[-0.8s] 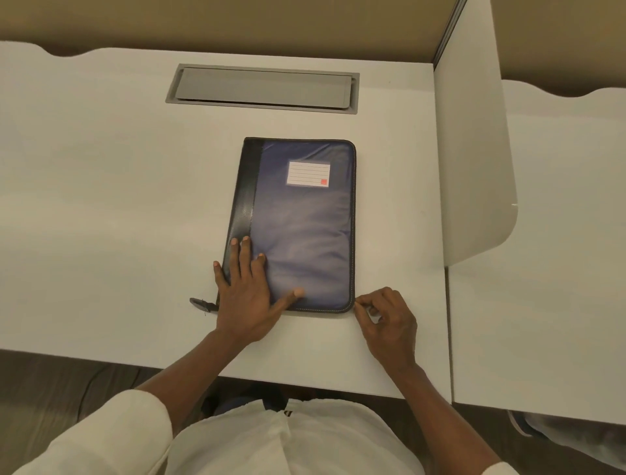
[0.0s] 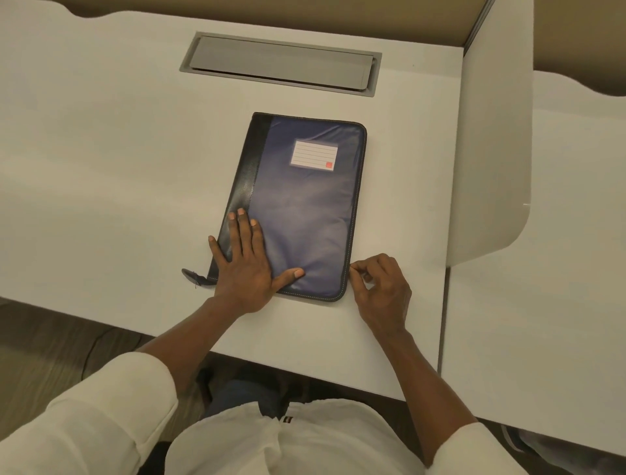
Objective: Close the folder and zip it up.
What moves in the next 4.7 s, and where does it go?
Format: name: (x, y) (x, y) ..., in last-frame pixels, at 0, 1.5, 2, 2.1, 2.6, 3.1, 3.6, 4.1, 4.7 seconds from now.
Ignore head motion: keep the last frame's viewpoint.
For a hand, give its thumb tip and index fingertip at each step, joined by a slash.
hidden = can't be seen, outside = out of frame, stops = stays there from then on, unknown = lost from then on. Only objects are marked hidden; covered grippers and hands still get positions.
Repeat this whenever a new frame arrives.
left hand: (299, 267)/(251, 220) (325, 212)/(274, 179) (325, 214)/(276, 173) (325, 213)/(276, 172) (326, 214)/(276, 173) (326, 214)/(278, 172) (326, 202)/(277, 174) (327, 197)/(276, 164) (327, 198)/(277, 164)
right hand: (355, 270)/(359, 271) (361, 219)/(363, 218) (365, 202)/(366, 203) (365, 200)/(367, 200) (367, 194)/(367, 194) (368, 178)/(368, 177) (369, 165)/(368, 165) (374, 138)/(371, 136) (368, 135)/(365, 130)

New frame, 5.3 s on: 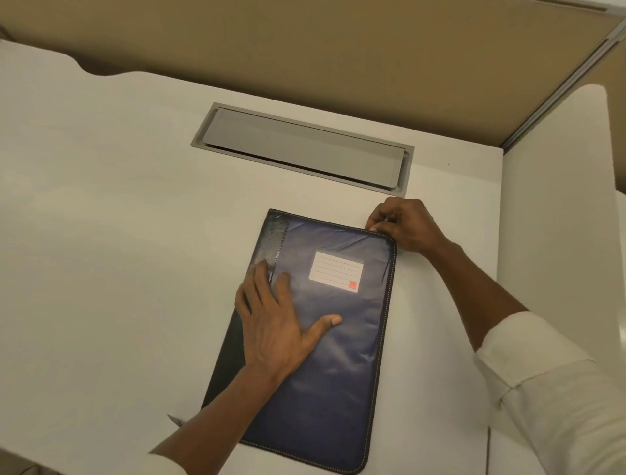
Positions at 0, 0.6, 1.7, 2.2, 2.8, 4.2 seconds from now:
blue zippered document folder: (309, 333) (311, 328) (309, 327) (307, 328) (310, 340) (269, 309)
left hand: (339, 314)/(284, 272) (339, 314)/(268, 256) (338, 312)/(271, 259) (339, 315)/(270, 258) (276, 336)/(241, 319) (214, 325)/(198, 296)
right hand: (372, 229)/(368, 227) (329, 222)/(324, 219) (278, 208)/(272, 209) (312, 223)/(306, 216) (355, 336)/(381, 311) (316, 345)/(334, 322)

